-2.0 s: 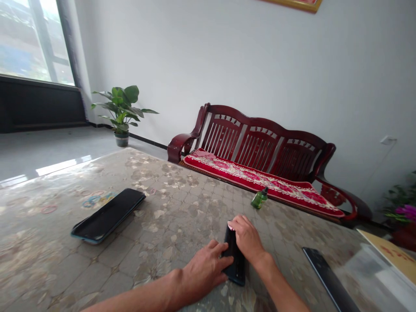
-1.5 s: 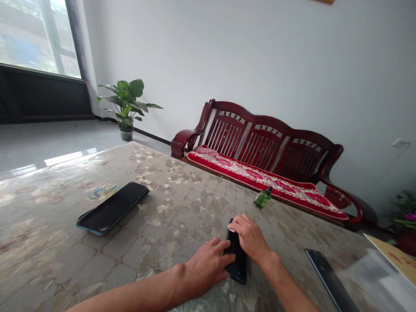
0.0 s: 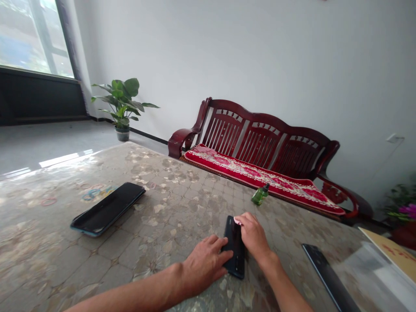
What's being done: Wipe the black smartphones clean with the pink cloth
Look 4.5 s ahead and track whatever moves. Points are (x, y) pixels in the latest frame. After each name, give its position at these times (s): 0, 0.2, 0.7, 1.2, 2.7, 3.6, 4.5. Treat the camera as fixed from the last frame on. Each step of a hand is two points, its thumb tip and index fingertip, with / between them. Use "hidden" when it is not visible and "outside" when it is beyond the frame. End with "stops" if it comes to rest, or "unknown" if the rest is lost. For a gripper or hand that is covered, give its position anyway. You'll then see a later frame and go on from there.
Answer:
small pink cloth: (237, 221) (234, 229) (234, 227) (235, 231) (241, 221) (240, 221) (240, 226)
right hand: (245, 225)/(234, 223) (241, 231)/(230, 230) (241, 228)/(231, 228) (242, 240)/(230, 231) (247, 226)/(238, 224) (247, 226)/(237, 224) (245, 231)/(235, 229)

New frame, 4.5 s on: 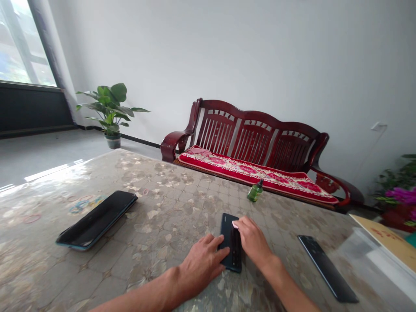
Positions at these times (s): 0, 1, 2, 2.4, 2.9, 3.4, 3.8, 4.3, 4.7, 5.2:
dark blue-black smartphone: (230, 243) (229, 242) (230, 245) (229, 229) (227, 240) (227, 241) (226, 243) (226, 243) stops
small pink cloth: (235, 224) (228, 235) (248, 226) (247, 226) (240, 226) (229, 236) (226, 226) (221, 224) (223, 232) (233, 232)
left hand: (223, 268)/(230, 254) (222, 267)/(229, 254) (218, 239)/(238, 231) (217, 238)/(218, 219) (214, 267)/(226, 240) (220, 264)/(221, 266) stops
right hand: (241, 228)/(231, 227) (234, 238)/(223, 238) (247, 228)/(244, 221) (247, 227)/(244, 222) (241, 227)/(237, 222) (235, 241)/(224, 237) (230, 230)/(222, 231) (227, 227)/(218, 229) (228, 235)/(219, 237) (239, 236)/(229, 237)

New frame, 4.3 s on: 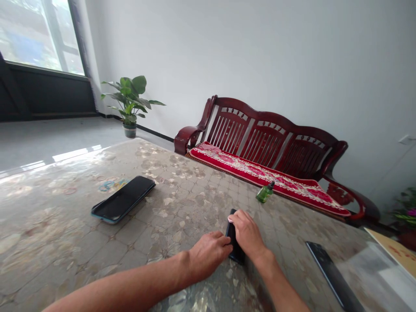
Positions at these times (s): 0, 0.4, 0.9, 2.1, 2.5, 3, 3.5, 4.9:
small pink cloth: (231, 218) (232, 226) (243, 228) (244, 242) (245, 235) (242, 220) (241, 219) (244, 212)
left hand: (226, 254)/(227, 257) (228, 256)/(228, 259) (229, 255)/(227, 258) (231, 264)/(231, 254) (231, 264)/(238, 237) (233, 263)/(238, 238) stops
right hand: (236, 222)/(228, 224) (238, 230)/(228, 231) (247, 232)/(238, 232) (250, 246)/(239, 248) (250, 238)/(239, 240) (246, 222)/(238, 223) (245, 221)/(237, 222) (249, 213)/(241, 215)

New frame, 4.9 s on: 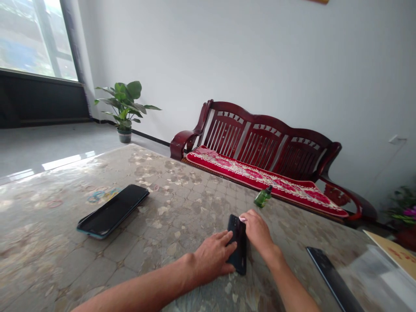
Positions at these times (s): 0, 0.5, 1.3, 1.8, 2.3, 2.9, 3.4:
dark blue-black smartphone: (237, 244) (236, 246) (237, 244) (235, 241) (234, 236) (231, 226) (215, 222)
small pink cloth: (242, 218) (229, 219) (240, 219) (255, 227) (258, 232) stops
left hand: (235, 275)/(237, 247) (235, 275)/(237, 248) (234, 273)/(238, 247) (229, 265)/(235, 243) (234, 265)/(230, 238) (230, 252)/(235, 233) (206, 227)/(213, 229)
right hand: (247, 219)/(240, 222) (234, 218)/(229, 224) (246, 221)/(237, 222) (257, 230)/(249, 225) (253, 239)/(243, 229) (243, 240)/(237, 232) (231, 242)/(228, 228)

